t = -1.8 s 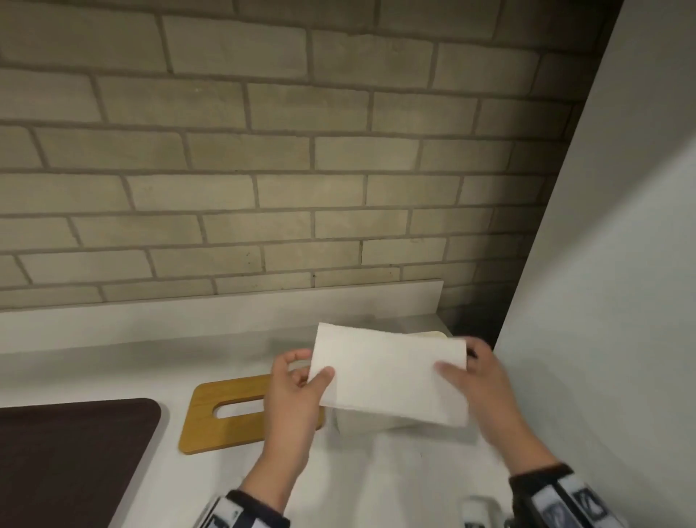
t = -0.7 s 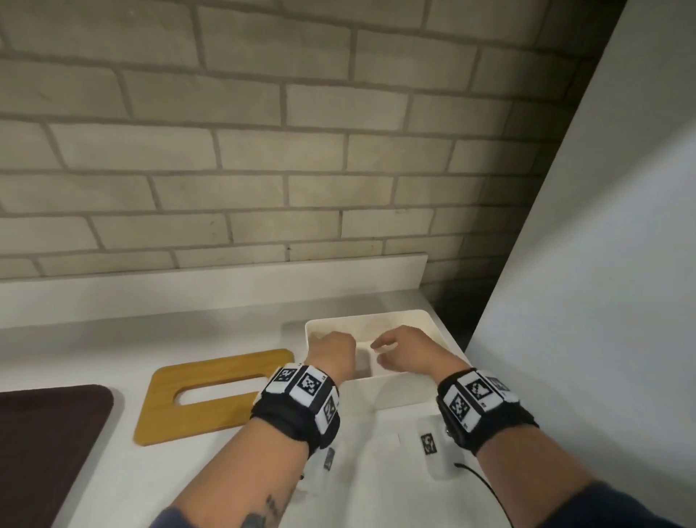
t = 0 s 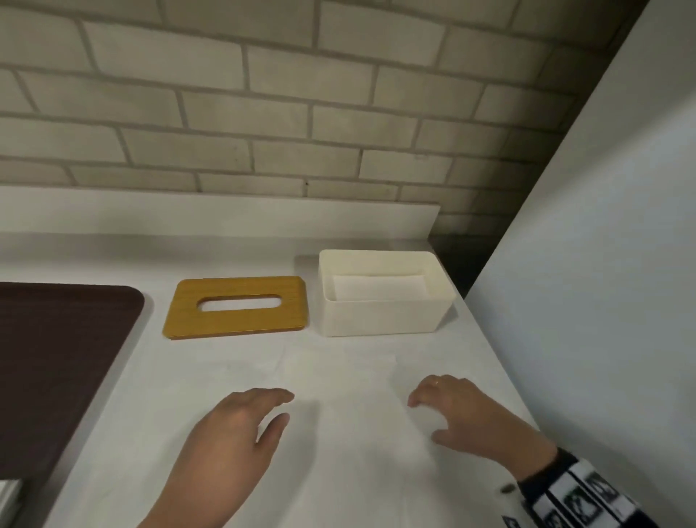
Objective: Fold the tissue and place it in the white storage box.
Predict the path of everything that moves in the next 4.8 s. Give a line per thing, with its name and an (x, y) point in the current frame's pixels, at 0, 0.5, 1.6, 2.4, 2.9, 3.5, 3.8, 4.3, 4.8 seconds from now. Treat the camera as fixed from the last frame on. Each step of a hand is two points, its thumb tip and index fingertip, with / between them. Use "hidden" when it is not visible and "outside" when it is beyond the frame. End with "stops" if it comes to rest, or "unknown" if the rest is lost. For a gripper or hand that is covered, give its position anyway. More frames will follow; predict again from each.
white folded tissues: (364, 463) (364, 463) (299, 361) (324, 318) (81, 424) (79, 467) (109, 445) (129, 441) (295, 395)
left hand: (292, 408)/(305, 384) (303, 404)/(314, 377) (266, 315)/(264, 292) (309, 313)/(352, 329) outside/(63, 378) (11, 412)/(56, 386) (59, 391)/(90, 380) (83, 387)/(105, 385) (220, 333)/(260, 335)
right hand: (433, 431)/(402, 400) (402, 401)/(392, 394) (451, 323)/(441, 323) (304, 360)/(287, 340) (328, 385)/(338, 376) (270, 430)/(288, 402) (318, 416)/(329, 400) (347, 381)/(346, 318) (341, 353)/(361, 302)

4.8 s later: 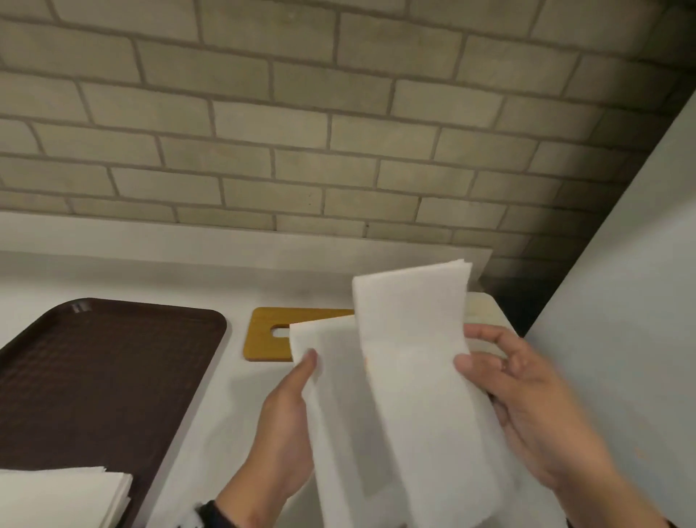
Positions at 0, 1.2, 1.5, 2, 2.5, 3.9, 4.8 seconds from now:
white folded tissues: (391, 414) (392, 369) (404, 362) (402, 324) (462, 289) (440, 326) (437, 324)
left hand: (319, 354)/(348, 359) (376, 353)/(384, 347) (393, 341)/(372, 321) (388, 305)/(399, 295) (406, 280)/(395, 260) (426, 310)/(411, 319) (382, 375)/(382, 365)
right hand: (449, 375)/(450, 334) (394, 389)/(392, 372) (405, 383)/(401, 378) (457, 345)/(454, 333) (502, 289)/(505, 281) (453, 332)/(452, 322) (488, 436)/(518, 421)

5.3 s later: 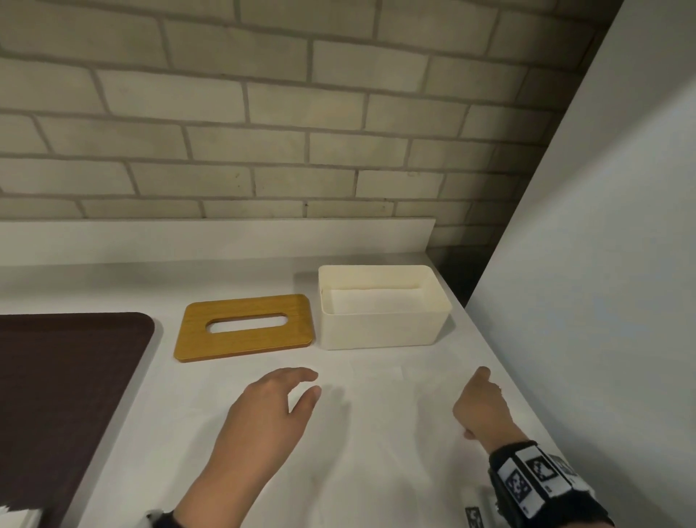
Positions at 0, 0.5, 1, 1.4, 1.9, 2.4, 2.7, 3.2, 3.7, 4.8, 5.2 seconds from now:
white folded tissues: hidden (345, 399) (217, 405) (234, 417) (227, 426) (228, 433) (231, 438) (233, 429) (186, 447) outside (5, 502)
left hand: (319, 378)/(323, 365) (344, 371)/(361, 383) (210, 374)/(223, 361) (214, 382)/(235, 378) (202, 392)/(220, 386) (202, 402)/(222, 396) (208, 405)/(227, 403) (205, 397)/(237, 389) (137, 383)/(184, 377) outside outside/(50, 435)
right hand: (470, 411)/(483, 383) (314, 408)/(314, 371) (418, 414)/(385, 395) (417, 418)/(398, 414) (423, 425)/(420, 422) (430, 467)/(442, 466) (429, 457)/(418, 447) (363, 350)/(358, 352) (213, 356)/(211, 363) (208, 482)/(197, 499) (145, 421)/(155, 414)

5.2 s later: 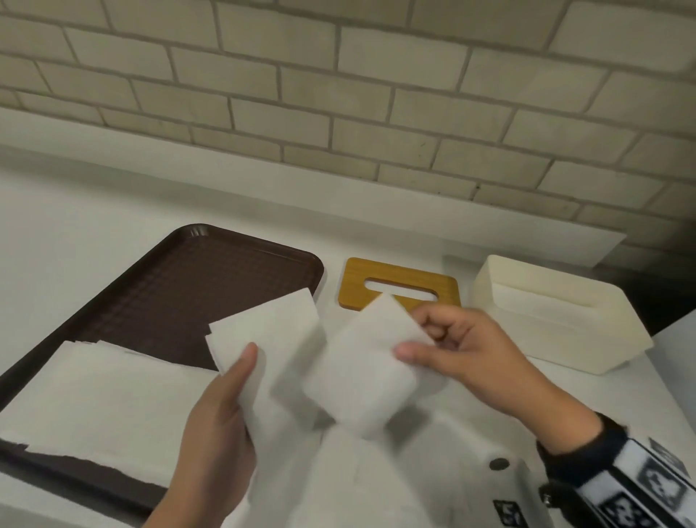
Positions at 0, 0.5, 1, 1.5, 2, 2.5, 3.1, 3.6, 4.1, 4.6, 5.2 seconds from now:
white folded tissues: (277, 376) (343, 386) (238, 379) (280, 387) (431, 360) (499, 331) (522, 311) (501, 310) (574, 287) (560, 310) (542, 312)
left hand: (258, 347)/(300, 336) (309, 329)/(342, 326) (208, 338)/(243, 336) (251, 344)/(286, 347) (383, 285)/(422, 299) (504, 295)/(492, 283) (518, 312)/(490, 280) (492, 298)/(495, 293) (531, 286)/(516, 252) (508, 291)/(511, 253) (526, 299)/(524, 288)
right hand: (394, 354)/(397, 350) (355, 320)/(364, 328) (391, 420)/(352, 413) (391, 393)/(393, 389) (449, 310)/(461, 331) (520, 311)/(512, 293) (540, 305)/(542, 284) (499, 335)/(507, 313) (627, 286)/(641, 271) (602, 310)/(606, 286) (564, 324)/(544, 305)

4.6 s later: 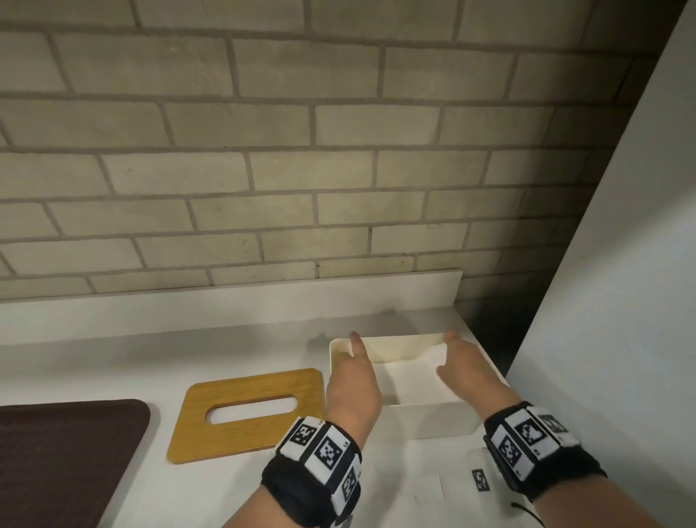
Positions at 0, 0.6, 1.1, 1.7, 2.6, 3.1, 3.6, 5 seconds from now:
white folded tissues: (409, 381) (395, 387) stops
white folded tissues: hidden hidden hidden outside outside outside outside (231, 466)
left hand: (352, 380)/(349, 334) (375, 380)/(377, 364) outside outside outside outside outside (212, 445)/(217, 426)
right hand: (447, 366)/(447, 337) (417, 395)/(399, 376) (287, 522)/(288, 504) outside outside outside (162, 501)/(174, 517) (256, 502)/(260, 449)

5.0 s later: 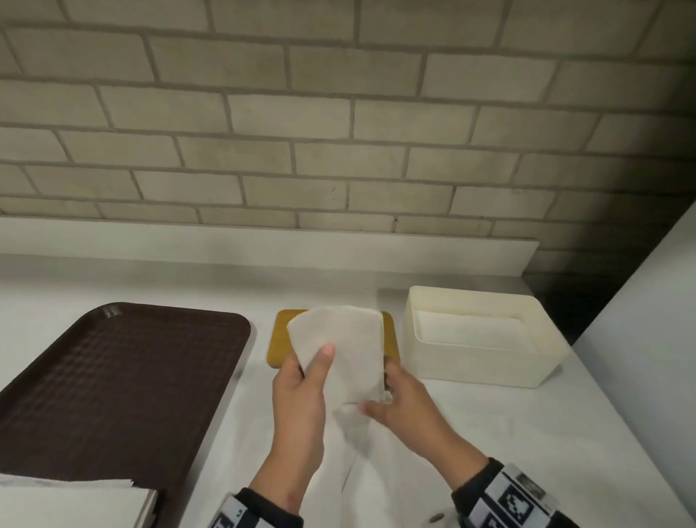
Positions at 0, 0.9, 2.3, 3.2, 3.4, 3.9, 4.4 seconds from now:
white folded tissues: (341, 365) (482, 331) (461, 343) stops
white folded tissues: hidden hidden outside (279, 455) (290, 449) (239, 514) outside
left hand: (331, 344)/(332, 332) (437, 314)/(444, 282) (171, 524)/(189, 511) (180, 459)/(211, 445) (237, 445)/(248, 425) (214, 472)/(238, 467) outside
right hand: (355, 399)/(357, 361) (521, 318)/(524, 291) (305, 490)/(280, 489) (278, 427)/(280, 430) (291, 407)/(288, 398) (304, 448)/(301, 445) (306, 496)/(246, 500)

